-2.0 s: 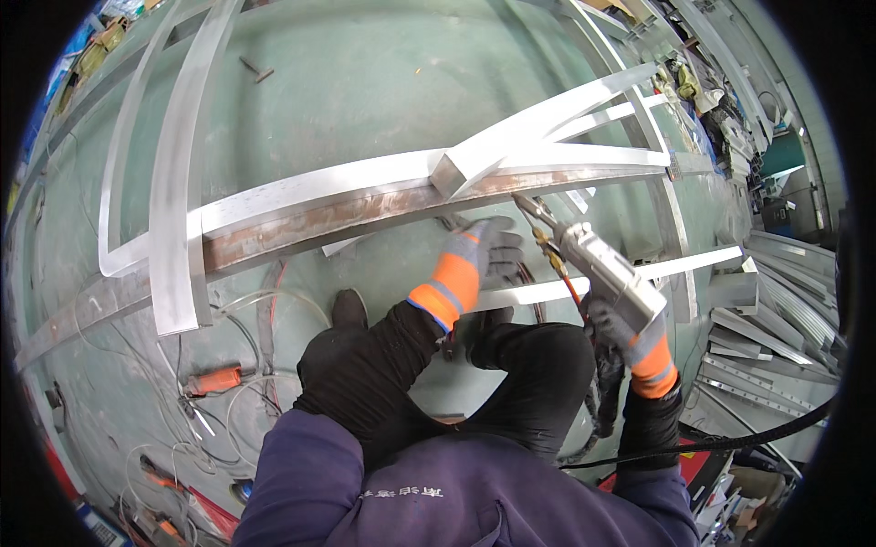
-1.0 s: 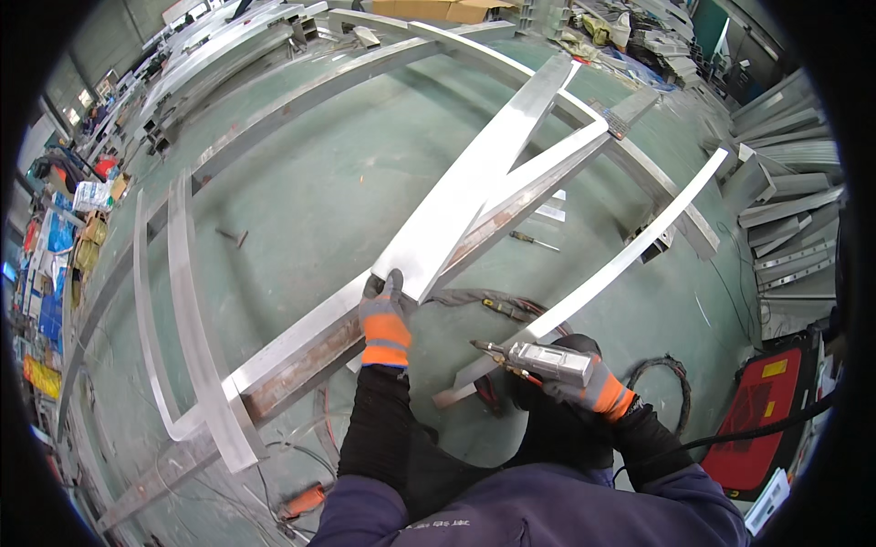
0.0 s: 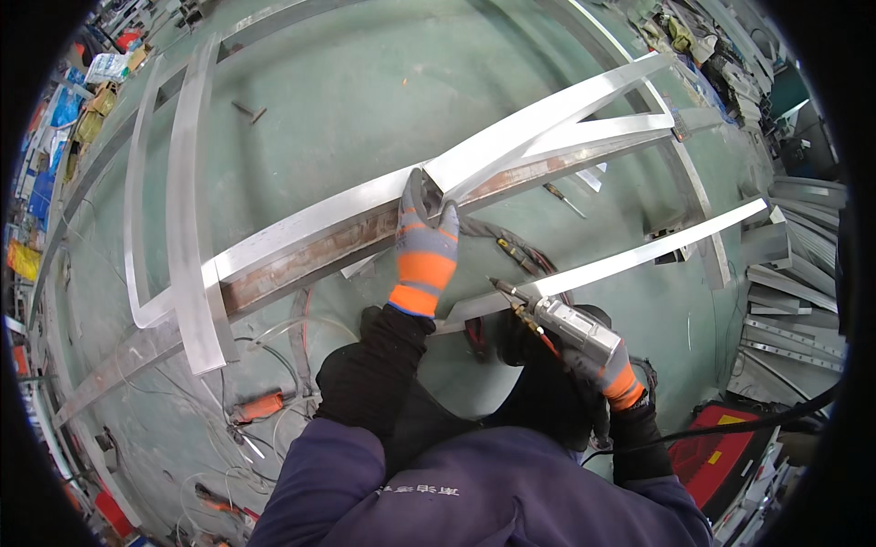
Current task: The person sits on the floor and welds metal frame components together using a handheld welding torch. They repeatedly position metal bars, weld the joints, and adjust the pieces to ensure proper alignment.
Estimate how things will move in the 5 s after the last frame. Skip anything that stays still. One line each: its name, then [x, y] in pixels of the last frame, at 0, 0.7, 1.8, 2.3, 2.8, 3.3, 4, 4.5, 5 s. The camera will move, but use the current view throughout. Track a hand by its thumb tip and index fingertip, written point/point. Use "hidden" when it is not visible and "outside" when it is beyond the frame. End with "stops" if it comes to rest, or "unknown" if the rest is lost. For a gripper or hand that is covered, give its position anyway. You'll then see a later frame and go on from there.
handheld welding torch: [572, 328] [544, 211] [530, 209] [529, 209] [535, 215] [544, 222] [554, 238] [564, 227] [539, 200]
left hand: [450, 208]/[416, 173] [500, 232]/[438, 192] [505, 230]/[443, 191] [501, 230]/[439, 188] [502, 231]/[441, 188] [498, 229]/[447, 193] [500, 236]/[451, 200] [529, 250]/[519, 225] [515, 232]/[508, 209]
right hand: [568, 356]/[572, 319] [545, 259]/[543, 232] [517, 254]/[526, 232] [516, 253]/[524, 229] [524, 258]/[531, 234] [534, 269]/[538, 242] [545, 283]/[544, 257] [556, 280]/[557, 244] [538, 247]/[538, 219]

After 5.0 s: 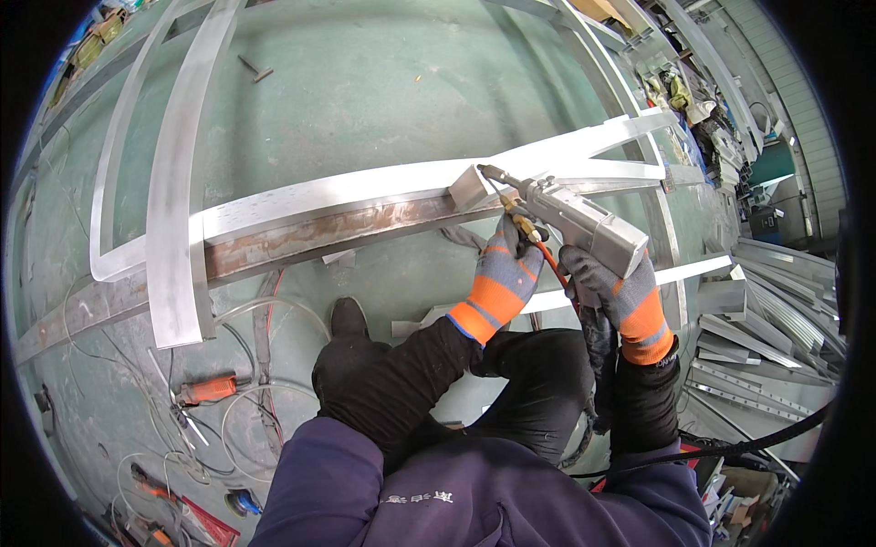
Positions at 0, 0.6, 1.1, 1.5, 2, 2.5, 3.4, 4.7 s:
handheld welding torch: [583, 222] [586, 222] [591, 235] [594, 245] [599, 256] [608, 290] [599, 298] [560, 216]
left hand: [532, 246]/[528, 224] [542, 250]/[533, 227] [543, 261]/[536, 236] [542, 269]/[540, 240] [548, 281]/[541, 251] [541, 292]/[526, 280] [477, 198]/[463, 214] [488, 208]/[478, 209]
right hand: [577, 262]/[576, 238] [578, 261]/[573, 240] [585, 273]/[579, 255] [587, 283]/[582, 263] [589, 294]/[585, 272] [594, 328]/[594, 306] [584, 334]/[599, 276] [560, 249]/[555, 224]

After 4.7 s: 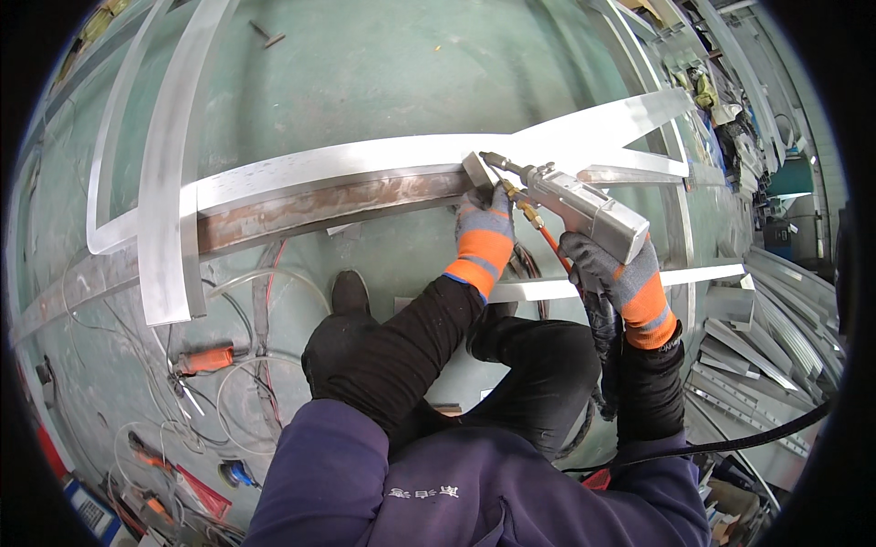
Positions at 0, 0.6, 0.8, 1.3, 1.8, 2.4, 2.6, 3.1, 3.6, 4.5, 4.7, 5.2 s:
handheld welding torch: [583, 208] [583, 208] [581, 207] [587, 210] [590, 217] [596, 230] [594, 231] [597, 241] [605, 254] [609, 277] [609, 280] [611, 297]
left hand: [504, 189]/[493, 189] [502, 189]/[492, 191] [501, 188]/[491, 192] [504, 192]/[491, 191] [513, 209]/[489, 195] [505, 223]/[496, 207] [514, 232]/[486, 204] [511, 244]/[494, 231] [549, 259]/[542, 258] [547, 301]/[559, 299] [540, 304]/[561, 299] [551, 303]/[562, 302]
right hand: [580, 245]/[576, 216] [575, 245]/[575, 213] [575, 243]/[573, 219] [581, 247]/[576, 232] [583, 255]/[577, 238] [587, 267]/[584, 245] [587, 271]/[586, 248] [592, 280]/[590, 255] [598, 291]/[594, 270] [598, 312]/[596, 287] [598, 317]/[596, 291] [598, 336]/[598, 305]

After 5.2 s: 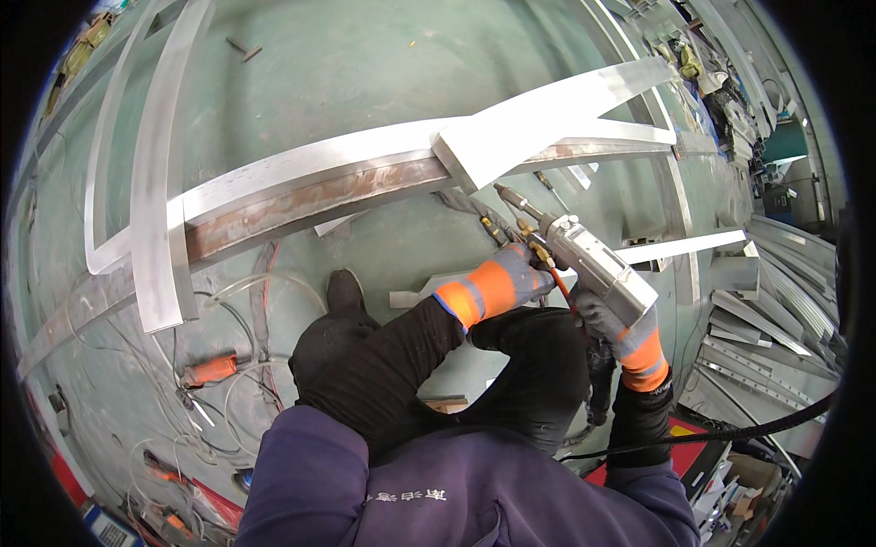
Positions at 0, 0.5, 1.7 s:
handheld welding torch: [597, 265] [579, 256] [589, 309]
left hand: [540, 281]/[552, 279] [542, 276]/[537, 277] [496, 256]/[477, 232]
right hand: [587, 308]/[585, 275] [570, 297]/[569, 264] [578, 346]/[586, 317]

